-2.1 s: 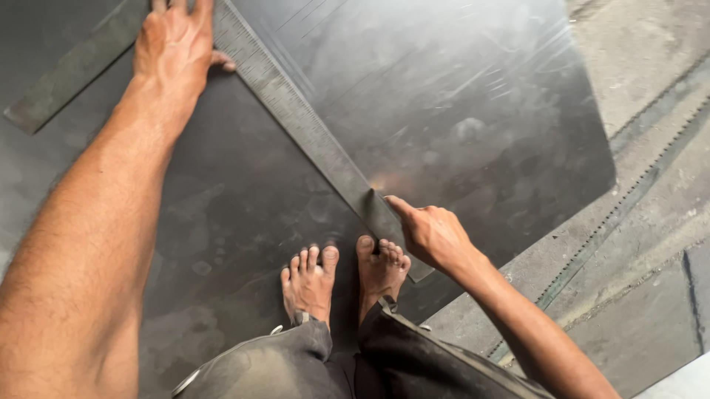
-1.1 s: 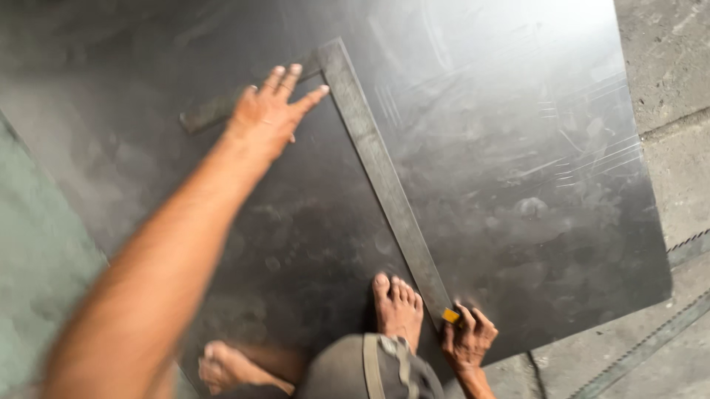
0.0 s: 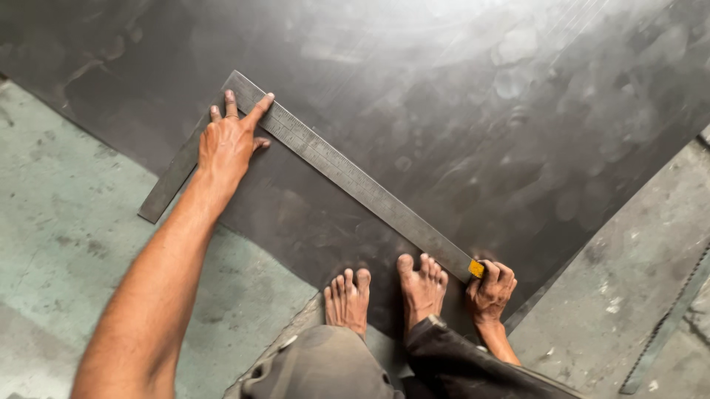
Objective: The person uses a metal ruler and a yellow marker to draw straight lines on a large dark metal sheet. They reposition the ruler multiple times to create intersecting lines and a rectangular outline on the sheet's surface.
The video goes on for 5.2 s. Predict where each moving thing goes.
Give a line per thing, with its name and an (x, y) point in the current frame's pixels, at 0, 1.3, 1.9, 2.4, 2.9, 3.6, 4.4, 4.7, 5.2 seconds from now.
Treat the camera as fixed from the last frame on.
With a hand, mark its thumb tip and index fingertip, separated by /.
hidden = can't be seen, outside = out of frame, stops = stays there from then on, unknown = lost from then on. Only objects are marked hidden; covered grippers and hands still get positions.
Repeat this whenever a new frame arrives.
L-shaped metal square ruler: (331, 163) (326, 172) (328, 174) (328, 176) (331, 174) (327, 180) (319, 186) (323, 178) (320, 180)
yellow marker: (476, 268) (475, 284) (478, 284) (478, 284) (475, 293) (375, 201) (416, 247) (465, 294) (456, 295)
left hand: (269, 144)/(271, 88) (271, 147)/(263, 108) (272, 149)/(265, 107) (272, 150)/(265, 108) (281, 146)/(274, 107) (283, 159)/(264, 109) (281, 157)/(263, 106) (276, 156)/(274, 109) (270, 153)/(265, 111)
right hand: (482, 271)/(487, 257) (463, 287)/(485, 269) (467, 287)/(489, 267) (465, 288)/(488, 269) (464, 293)/(488, 276) (411, 225)/(394, 199) (455, 279)/(433, 249) (472, 307)/(475, 286) (448, 305)/(466, 288)

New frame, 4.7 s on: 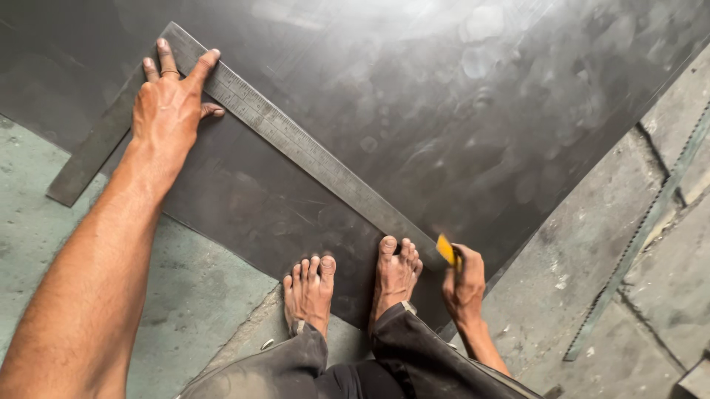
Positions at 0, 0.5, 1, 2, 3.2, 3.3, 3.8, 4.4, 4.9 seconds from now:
L-shaped metal square ruler: (286, 134) (283, 137) (280, 134) (277, 139) (266, 163) (263, 159) (270, 147) (228, 85) outside
yellow marker: (447, 250) (435, 253) (433, 253) (433, 247) (221, 111) (237, 118) (320, 170) (414, 230) (469, 218)
left hand: (224, 110)/(215, 47) (215, 106)/(203, 50) (211, 101)/(198, 47) (202, 104)/(185, 52) (215, 137)/(167, 75) (217, 134)/(171, 72) (219, 120)/(185, 56) (258, 176)/(231, 134) (235, 68)/outside
right hand: (454, 263)/(457, 242) (427, 264)/(445, 245) (419, 264)/(440, 244) (420, 257)/(439, 236) (261, 125)/(231, 108) (274, 134)/(246, 118) (411, 240)/(396, 215) (405, 248)/(431, 224) (464, 238)/(487, 216)

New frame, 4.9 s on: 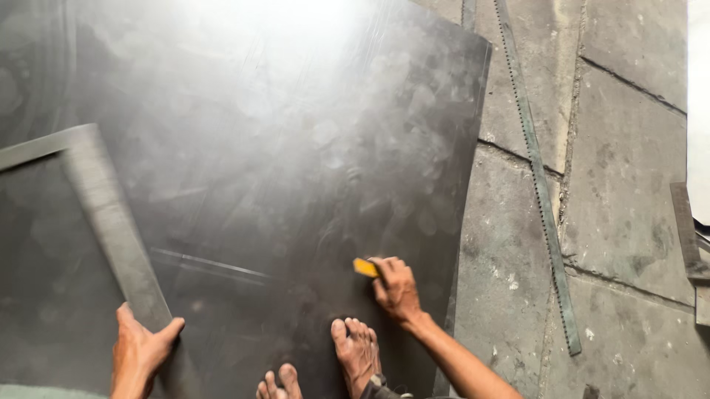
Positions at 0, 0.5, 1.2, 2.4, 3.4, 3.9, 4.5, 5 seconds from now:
L-shaped metal square ruler: (117, 235) (202, 138) (225, 158) (335, 165) (311, 146) (318, 139) (326, 130) (332, 87)
yellow marker: (366, 268) (360, 160) (371, 100) (430, 86) (443, 84) (440, 93) (435, 83) (424, 55)
left hand: (180, 321)/(123, 308) (189, 232)/(146, 212) (213, 196)/(169, 180) (332, 283)/(297, 275) (315, 256)/(280, 239) unknown
right hand: (377, 280)/(371, 259) (372, 172)/(369, 150) (380, 109)/(372, 81) (438, 92)/(435, 73) (450, 90)/(448, 69) (446, 100)/(443, 78) (441, 88)/(437, 68) (426, 60)/(425, 48)

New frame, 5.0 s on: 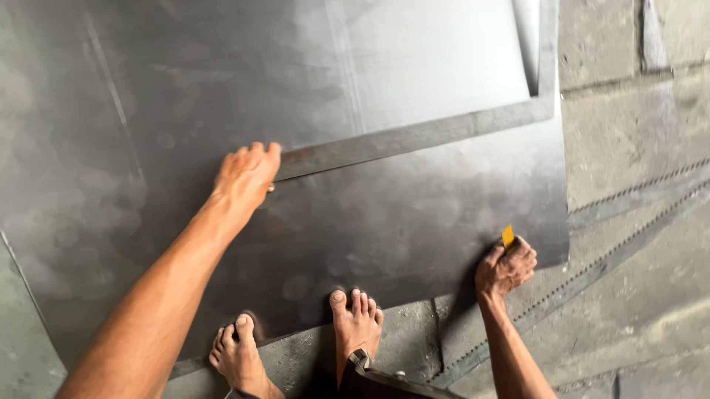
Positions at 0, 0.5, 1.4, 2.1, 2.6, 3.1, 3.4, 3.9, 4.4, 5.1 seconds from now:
L-shaped metal square ruler: (416, 136) (404, 142) (421, 139) (420, 134) (415, 131) (415, 135) (414, 131) (308, 160) (268, 175) (273, 171)
yellow marker: (508, 236) (416, 202) (389, 179) (421, 162) (466, 188) (417, 166) (441, 200) (477, 121) (431, 122) (487, 156)
left hand: (269, 181)/(267, 159) (275, 182)/(271, 158) (275, 181)/(270, 160) (275, 177)/(264, 160) (274, 176)/(268, 157) (273, 179)/(264, 162) (272, 182)/(266, 162) (185, 214)/(172, 190) (269, 301)/(249, 295) (268, 295)/(247, 289)
right hand: (503, 240)/(517, 234) (421, 198)/(407, 174) (375, 181)/(383, 163) (410, 164)/(419, 151) (407, 188)/(414, 187) (406, 164)/(415, 153) (391, 189)/(400, 187) (472, 123)/(479, 101) (425, 134)/(429, 123) (476, 156)/(484, 143)

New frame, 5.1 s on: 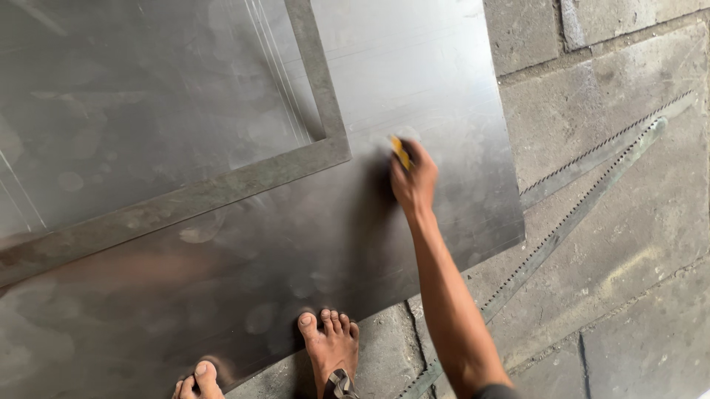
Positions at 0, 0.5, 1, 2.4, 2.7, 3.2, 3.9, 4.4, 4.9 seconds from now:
L-shaped metal square ruler: (189, 202) (176, 204) (183, 188) hidden hidden hidden hidden hidden hidden
yellow marker: (401, 153) (401, 191) (304, 138) (308, 172) stops
left hand: (205, 339)/(180, 339) (107, 318)/(73, 310) outside unknown
right hand: (391, 155)/(396, 140) (403, 198)/(401, 176) (310, 146)/(297, 128) (299, 174)/(305, 159) stops

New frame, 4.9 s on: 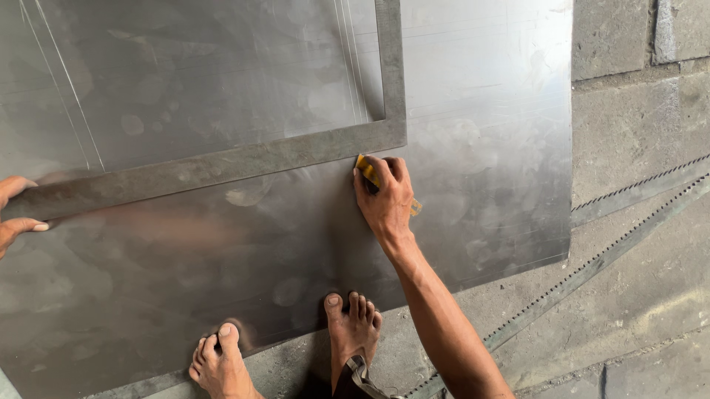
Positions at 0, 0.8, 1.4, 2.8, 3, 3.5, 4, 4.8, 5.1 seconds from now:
yellow marker: (367, 170) (422, 194) (369, 163) (366, 170) (367, 170) (431, 185) (362, 168) (358, 166) (358, 197)
right hand: (358, 170)/(369, 157) (359, 188)/(365, 185) (362, 170)/(370, 154) (361, 175)/(370, 158) (359, 172)/(367, 156) (360, 188)/(367, 181) (354, 171)/(359, 159) (349, 170)/(356, 155) (355, 190)/(361, 183)

